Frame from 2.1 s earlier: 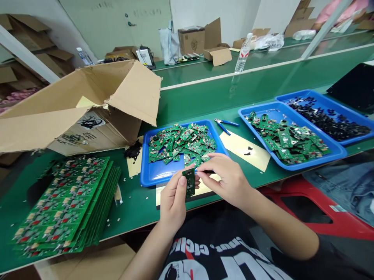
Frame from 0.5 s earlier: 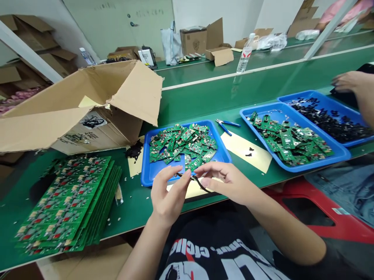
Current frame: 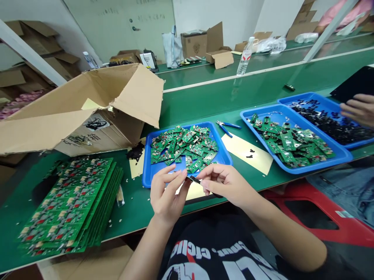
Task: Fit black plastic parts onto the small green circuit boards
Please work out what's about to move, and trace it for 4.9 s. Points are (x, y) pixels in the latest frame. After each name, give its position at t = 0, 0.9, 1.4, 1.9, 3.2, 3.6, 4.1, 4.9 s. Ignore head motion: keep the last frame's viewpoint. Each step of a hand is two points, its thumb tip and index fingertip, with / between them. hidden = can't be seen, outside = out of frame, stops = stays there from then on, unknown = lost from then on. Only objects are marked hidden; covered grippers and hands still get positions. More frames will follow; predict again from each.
small green circuit board: (189, 178) (199, 182) (202, 191) (200, 198) (202, 191) (201, 187) (229, 158) hidden
short black plastic strip: (205, 187) (213, 180) (207, 181) (204, 182) (244, 156) (225, 178) (254, 164) (318, 143)
left hand: (187, 178)/(189, 175) (203, 194)/(197, 168) (195, 186)/(199, 174) (197, 184)/(203, 177) (193, 182)/(193, 179) (193, 179)/(193, 174) (203, 173)/(199, 158) (192, 168)/(191, 167)
right hand: (201, 186)/(197, 182) (201, 180)/(201, 184) (203, 180)/(203, 188) (207, 182)/(208, 190) (231, 153)/(231, 156) (209, 191)/(213, 178) (242, 162)/(249, 155) (304, 145)/(316, 140)

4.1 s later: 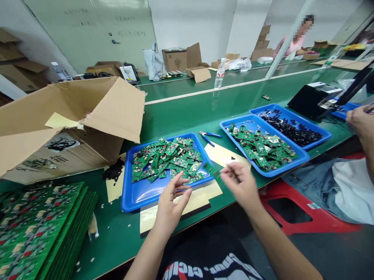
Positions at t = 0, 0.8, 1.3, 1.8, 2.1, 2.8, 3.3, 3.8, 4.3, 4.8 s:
small green circuit board: hidden (181, 177) (178, 194) (175, 207) (176, 207) (176, 203) (177, 205) (181, 208) (179, 206) (180, 204)
short black plastic strip: (235, 174) (285, 149) (220, 180) (196, 197) (193, 196) (197, 198) (204, 191) (189, 195) (181, 191) (185, 191)
left hand: (188, 190)/(184, 174) (179, 183)/(178, 183) (185, 207)/(175, 184) (181, 198)/(183, 195) (183, 200)/(184, 197) (183, 201)/(183, 205) (185, 199)/(183, 190) (183, 197)/(186, 190) (178, 193)/(182, 199) (176, 191)/(180, 199)
right hand: (225, 173)/(230, 166) (275, 151)/(283, 146) (210, 177)/(208, 174) (189, 198)/(186, 201) (189, 197)/(185, 196) (191, 197)/(186, 185) (196, 188)/(192, 190) (188, 193)/(184, 197) (188, 195)/(180, 195) (188, 195)/(179, 182)

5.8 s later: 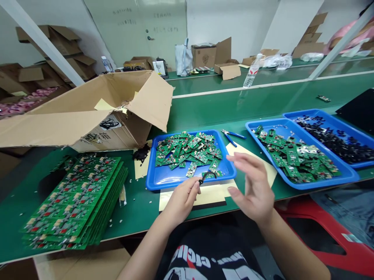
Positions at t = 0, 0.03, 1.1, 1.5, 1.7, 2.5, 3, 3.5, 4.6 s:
small green circuit board: (199, 183) (199, 181) (199, 188) (196, 184) (196, 187) (195, 195) (199, 201) (199, 190) (201, 190)
short black plastic strip: (209, 173) (209, 173) (202, 190) (203, 188) (203, 191) (201, 182) (207, 187) hidden hidden
left hand: (198, 184)/(205, 182) (198, 185)/(205, 179) (193, 189)/(200, 183) (192, 185)/(195, 178) (197, 190)/(197, 180) (190, 185)/(202, 191) (203, 191)/(208, 207) (203, 197)/(207, 180) (204, 197)/(204, 184)
right hand: (231, 186)/(236, 165) (236, 183)/(240, 161) (204, 197)/(199, 188) (208, 193)/(204, 189) (206, 194)/(206, 195) (206, 185)/(201, 185) (212, 184)/(208, 190) (239, 158)/(227, 157) (208, 197)/(203, 186)

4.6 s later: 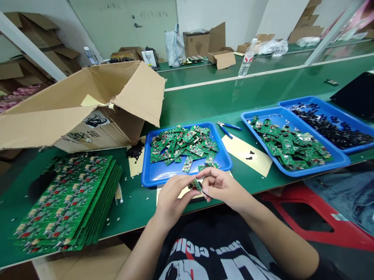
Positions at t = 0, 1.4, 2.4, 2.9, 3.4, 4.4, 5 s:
left hand: (198, 192)/(198, 179) (191, 181)/(193, 175) (215, 184)/(212, 169) (206, 181)/(207, 175) (241, 162)/(244, 160) (246, 163)/(247, 160) (217, 176)/(223, 170)
right hand: (202, 191)/(197, 180) (214, 162)/(212, 159) (298, 141)/(317, 133) (306, 137)/(322, 129) (248, 161)/(250, 153) (254, 166)/(250, 162) (255, 163)/(254, 161)

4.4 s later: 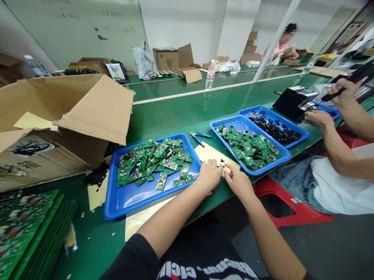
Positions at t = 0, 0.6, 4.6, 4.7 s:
left hand: (219, 172)/(220, 169) (191, 193)/(196, 185) (155, 229)/(154, 217) (141, 224)/(145, 211)

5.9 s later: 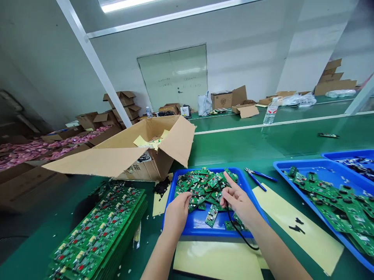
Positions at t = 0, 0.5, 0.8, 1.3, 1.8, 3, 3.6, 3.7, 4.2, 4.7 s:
small green circuit board: (191, 201) (209, 216) (231, 249) (238, 258) (233, 255) (230, 267) (242, 275) (241, 277) (214, 226) (253, 261)
long black plastic strip: (240, 233) (247, 235) (249, 233) (254, 238) (250, 236) (239, 232) (250, 256) (252, 255) (260, 252) (264, 263)
left hand: (189, 197)/(193, 197) (206, 208)/(197, 191) (226, 232)/(223, 215) (230, 239)/(229, 222) (228, 231)/(230, 221) (239, 244)/(234, 226) (245, 246)/(249, 262) (251, 255)/(253, 279) (220, 236)/(223, 217) (240, 263)/(255, 249)
right hand: (223, 190)/(221, 176) (225, 203)/(221, 202) (237, 234)/(228, 226) (243, 235)/(239, 241) (241, 230)/(237, 238) (246, 240)/(237, 242) (254, 254)/(240, 245) (253, 258)/(236, 242) unknown

